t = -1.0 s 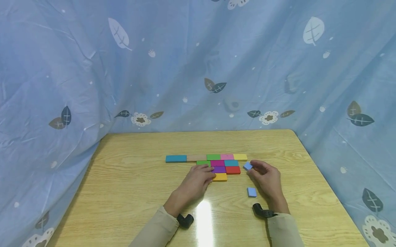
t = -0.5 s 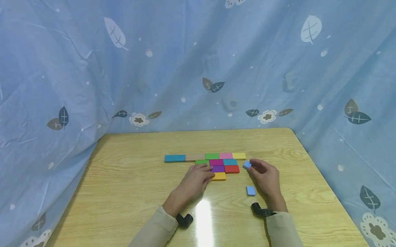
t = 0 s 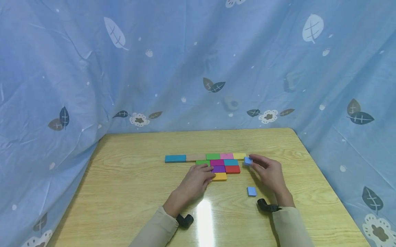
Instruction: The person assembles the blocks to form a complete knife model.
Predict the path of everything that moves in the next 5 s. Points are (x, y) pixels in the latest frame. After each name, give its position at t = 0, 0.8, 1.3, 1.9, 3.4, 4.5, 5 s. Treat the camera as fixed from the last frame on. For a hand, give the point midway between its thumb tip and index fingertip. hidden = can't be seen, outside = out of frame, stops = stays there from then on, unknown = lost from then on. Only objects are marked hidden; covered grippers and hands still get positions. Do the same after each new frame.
small light blue square block: (252, 191) (252, 191) (252, 191) (252, 191) (252, 191) (237, 177) (231, 177)
right hand: (252, 161) (244, 162) (244, 162) (247, 161) (255, 190) (240, 178) (232, 177)

